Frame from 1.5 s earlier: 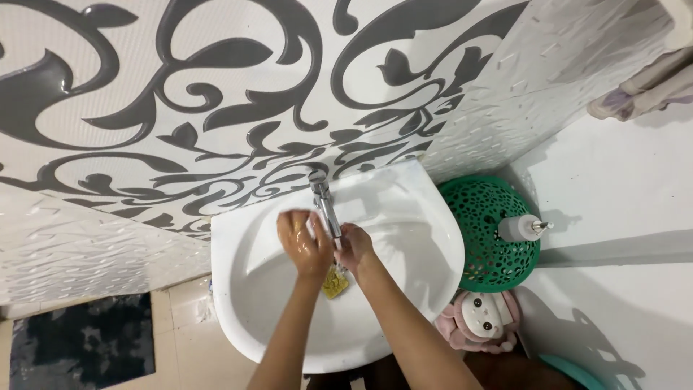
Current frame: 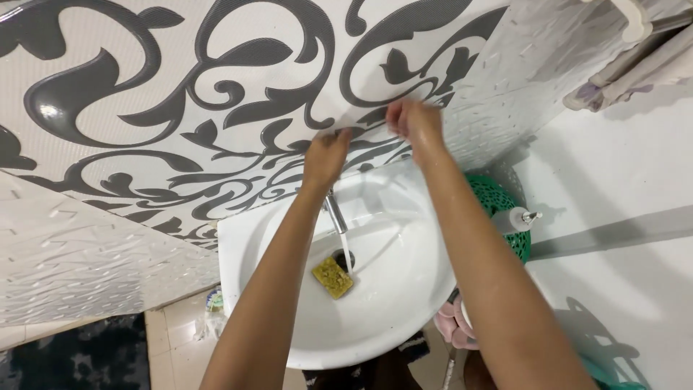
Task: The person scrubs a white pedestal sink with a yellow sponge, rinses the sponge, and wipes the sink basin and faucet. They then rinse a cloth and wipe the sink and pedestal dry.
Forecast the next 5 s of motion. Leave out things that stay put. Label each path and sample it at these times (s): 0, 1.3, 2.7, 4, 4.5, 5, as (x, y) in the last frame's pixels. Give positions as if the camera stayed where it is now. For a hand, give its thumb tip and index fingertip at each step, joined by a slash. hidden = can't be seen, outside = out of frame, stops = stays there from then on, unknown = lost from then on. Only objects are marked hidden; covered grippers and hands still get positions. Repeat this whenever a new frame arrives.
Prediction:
left hand: (348, 128)/(346, 140) (325, 236)/(337, 243) (290, 234)/(284, 231) (219, 170)/(250, 154) (234, 204)/(248, 196) (220, 242)/(231, 210)
right hand: (402, 116)/(392, 114) (343, 245)/(334, 237) (339, 241)/(334, 239) (274, 190)/(276, 168) (168, 256)/(183, 235) (286, 221)/(289, 213)

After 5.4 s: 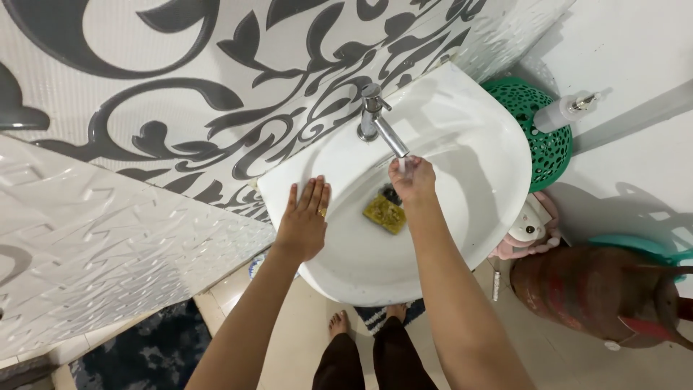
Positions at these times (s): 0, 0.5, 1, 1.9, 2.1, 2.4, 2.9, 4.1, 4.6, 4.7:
left hand: (323, 222)/(325, 184) (362, 181)/(374, 155) (381, 172)/(394, 146) (386, 166)/(392, 139) (387, 167)/(396, 137) (392, 170)/(400, 135) (406, 177)/(408, 170) (350, 236)/(337, 196) (358, 233)/(338, 185) (359, 230)/(338, 181)
right hand: (415, 160)/(415, 161) (407, 156)/(395, 149) (398, 129)/(400, 116) (397, 118)/(431, 90) (405, 111)/(440, 88) (458, 110)/(467, 120) (489, 172)/(518, 178) (366, 196)/(355, 195) (387, 198)/(388, 196) (389, 197)/(390, 198)

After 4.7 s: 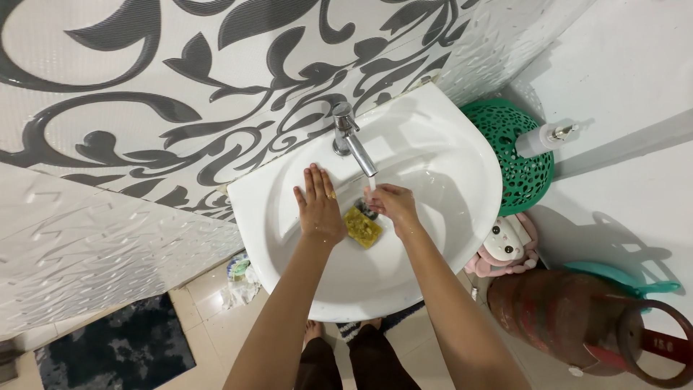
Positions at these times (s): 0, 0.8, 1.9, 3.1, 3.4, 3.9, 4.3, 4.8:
yellow sponge: (363, 227) (352, 225) (372, 221) (373, 217) (372, 209) (356, 189) (339, 168) (321, 146)
left hand: (335, 221)/(319, 170) (340, 220)/(321, 170) (332, 219)/(321, 176) (331, 220)/(322, 175) (332, 219)/(322, 175) (324, 228)/(322, 180) (312, 250)/(302, 205) (309, 247)/(296, 210)
right hand: (368, 191)/(369, 192) (353, 237)/(350, 214) (368, 198)/(362, 202) (376, 187)/(370, 193) (375, 185)/(372, 188) (372, 196)/(372, 214) (363, 182)/(356, 207) (327, 138)/(342, 139)

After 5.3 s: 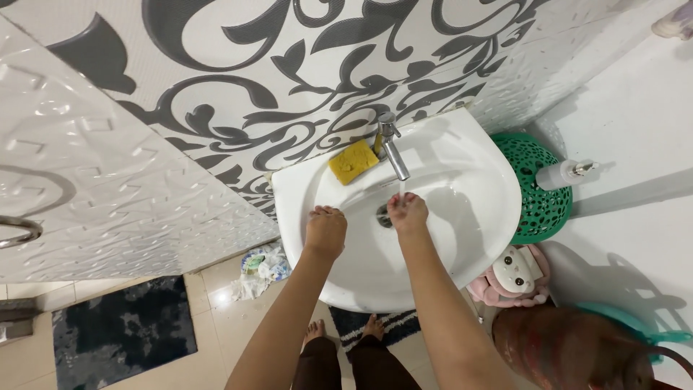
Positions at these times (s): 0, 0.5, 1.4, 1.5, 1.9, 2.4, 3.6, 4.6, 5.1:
left hand: (332, 235)/(328, 209) (356, 202)/(346, 207) (370, 149)/(367, 151) (369, 132)/(363, 131) (370, 126)/(365, 130) (351, 179)/(345, 170) (324, 199)/(320, 169) (329, 231)/(326, 197) (400, 282)/(394, 277)
right hand: (411, 195)/(408, 195) (427, 172)/(422, 169) (413, 178)/(409, 174) (426, 154)/(419, 151) (421, 121)/(409, 132) (408, 188)/(402, 185) (348, 184)/(337, 185) (364, 206)/(352, 216) (420, 183)/(411, 178)

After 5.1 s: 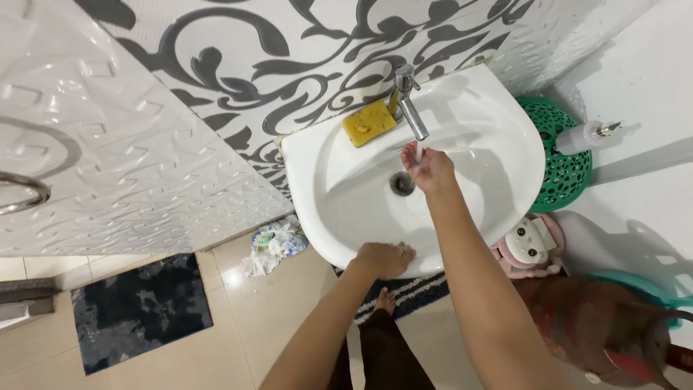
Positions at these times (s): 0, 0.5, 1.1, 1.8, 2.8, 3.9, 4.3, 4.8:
left hand: (405, 252)/(399, 248) (339, 196)/(343, 164) (325, 200)/(345, 188) (347, 195)/(351, 179) (386, 168)/(393, 169) (500, 191)/(486, 179) (498, 236)/(481, 211) (420, 278)/(414, 251)
right hand: (424, 152)/(414, 147) (383, 160)/(372, 164) (361, 195)/(353, 197) (467, 214)/(472, 216) (425, 148)/(424, 150) (508, 148)/(501, 165) (499, 154)/(497, 159) (420, 184)/(429, 174)

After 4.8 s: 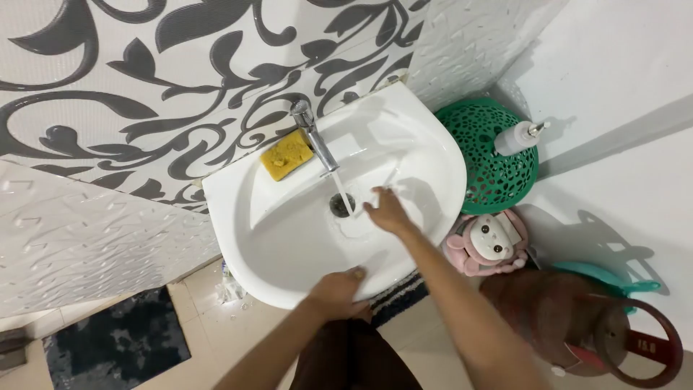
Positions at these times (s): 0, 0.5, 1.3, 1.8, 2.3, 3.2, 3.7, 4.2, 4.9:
off-white cloth with purple print: hidden hidden hidden outside outside outside outside outside (374, 202)
left hand: (363, 303)/(358, 274) (327, 214)/(335, 218) (339, 170)/(345, 171) (329, 183)/(338, 178) (349, 178)/(351, 180) (400, 141)/(397, 150) (455, 75)/(451, 82) (451, 81)/(447, 89) (344, 185)/(352, 195)
right hand: (366, 202)/(377, 190) (341, 179)/(337, 191) (409, 146)/(404, 150) (356, 168)/(353, 168) (359, 146)/(366, 119) (443, 94)/(455, 90) outside outside (361, 173)/(369, 163)

